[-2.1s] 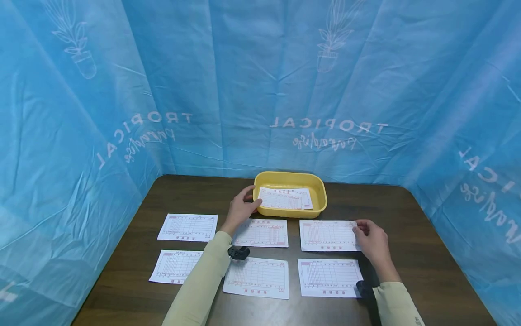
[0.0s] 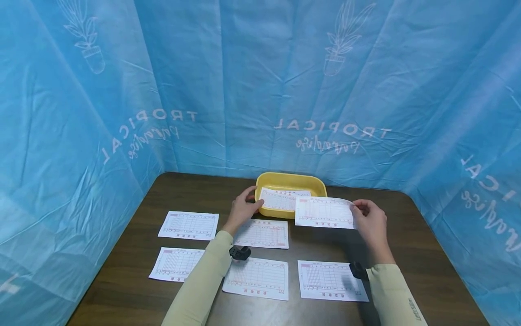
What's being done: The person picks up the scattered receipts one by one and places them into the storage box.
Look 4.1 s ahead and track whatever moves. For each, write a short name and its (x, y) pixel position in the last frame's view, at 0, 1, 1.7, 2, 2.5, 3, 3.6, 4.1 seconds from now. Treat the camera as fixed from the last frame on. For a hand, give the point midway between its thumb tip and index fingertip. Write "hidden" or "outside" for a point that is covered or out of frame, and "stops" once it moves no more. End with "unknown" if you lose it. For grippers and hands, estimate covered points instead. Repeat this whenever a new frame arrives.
white printed receipt: (324, 213) (312, 198) (303, 195) (301, 194) (297, 196) (292, 197) (288, 200) (287, 201)
right hand: (356, 204) (343, 193) (333, 188) (330, 187) (326, 189) (319, 189) (313, 191) (324, 188)

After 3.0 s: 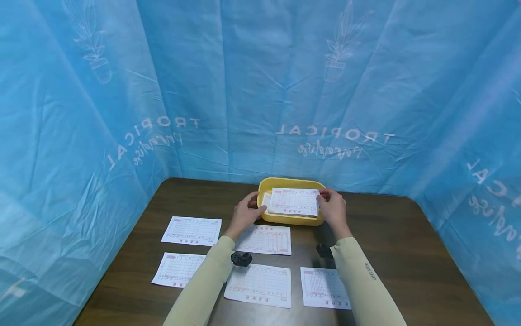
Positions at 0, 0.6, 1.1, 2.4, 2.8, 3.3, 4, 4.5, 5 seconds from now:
right hand: (322, 194) (315, 196) (327, 193) (344, 215) (347, 226) (352, 239) (359, 253) (360, 266) (360, 277)

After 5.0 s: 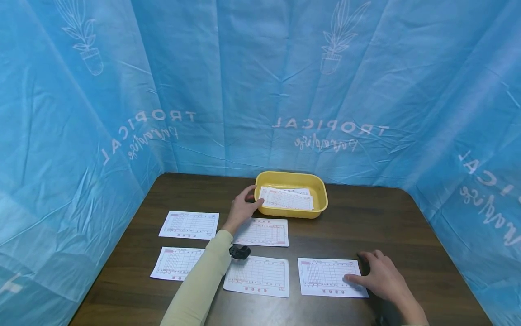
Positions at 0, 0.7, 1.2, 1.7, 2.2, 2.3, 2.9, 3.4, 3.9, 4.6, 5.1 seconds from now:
white printed receipt: (331, 277) (330, 282) (330, 262) (336, 241) (335, 234) (335, 233) (331, 226) (327, 220) (321, 213) (317, 207) (314, 204)
right hand: (356, 267) (355, 270) (362, 254) (371, 242) (371, 237) (371, 236) (367, 228) (362, 222) (356, 214) (351, 209) (348, 206)

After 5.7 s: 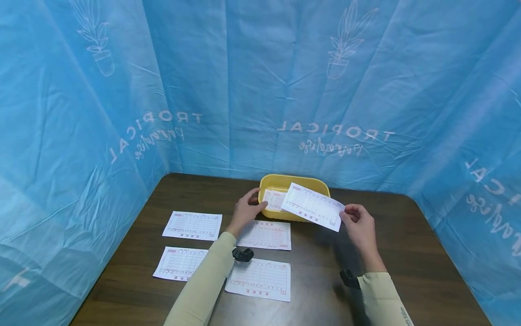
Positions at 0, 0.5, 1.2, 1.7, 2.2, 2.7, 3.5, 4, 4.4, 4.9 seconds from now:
white printed receipt: (313, 206) (308, 200) (304, 198) (298, 199) (296, 202) stops
right hand: (345, 210) (340, 203) (334, 198) (327, 196) (322, 196) (322, 195) (326, 196) (333, 200) (332, 205) (331, 206)

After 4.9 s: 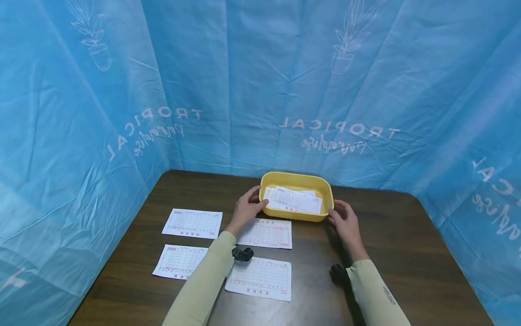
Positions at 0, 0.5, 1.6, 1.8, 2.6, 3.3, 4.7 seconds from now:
left hand: (266, 193) (265, 193) (226, 202) (215, 202) (176, 212) (174, 217) (175, 220)

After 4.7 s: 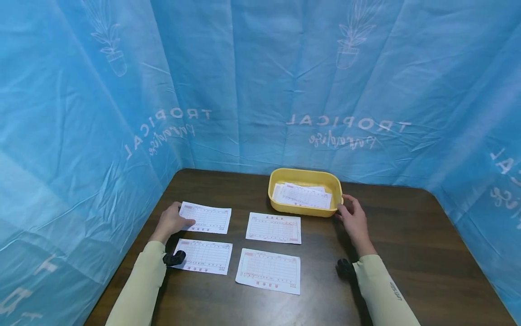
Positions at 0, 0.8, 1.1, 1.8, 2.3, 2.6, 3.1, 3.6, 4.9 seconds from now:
white printed receipt: (204, 218) (207, 219) (207, 217) (212, 213) (215, 205) (219, 203) (229, 195) (240, 186) (272, 178)
left hand: (188, 216) (188, 210) (190, 206) (194, 201) (197, 195) (201, 191) (210, 185) (221, 177) (255, 172)

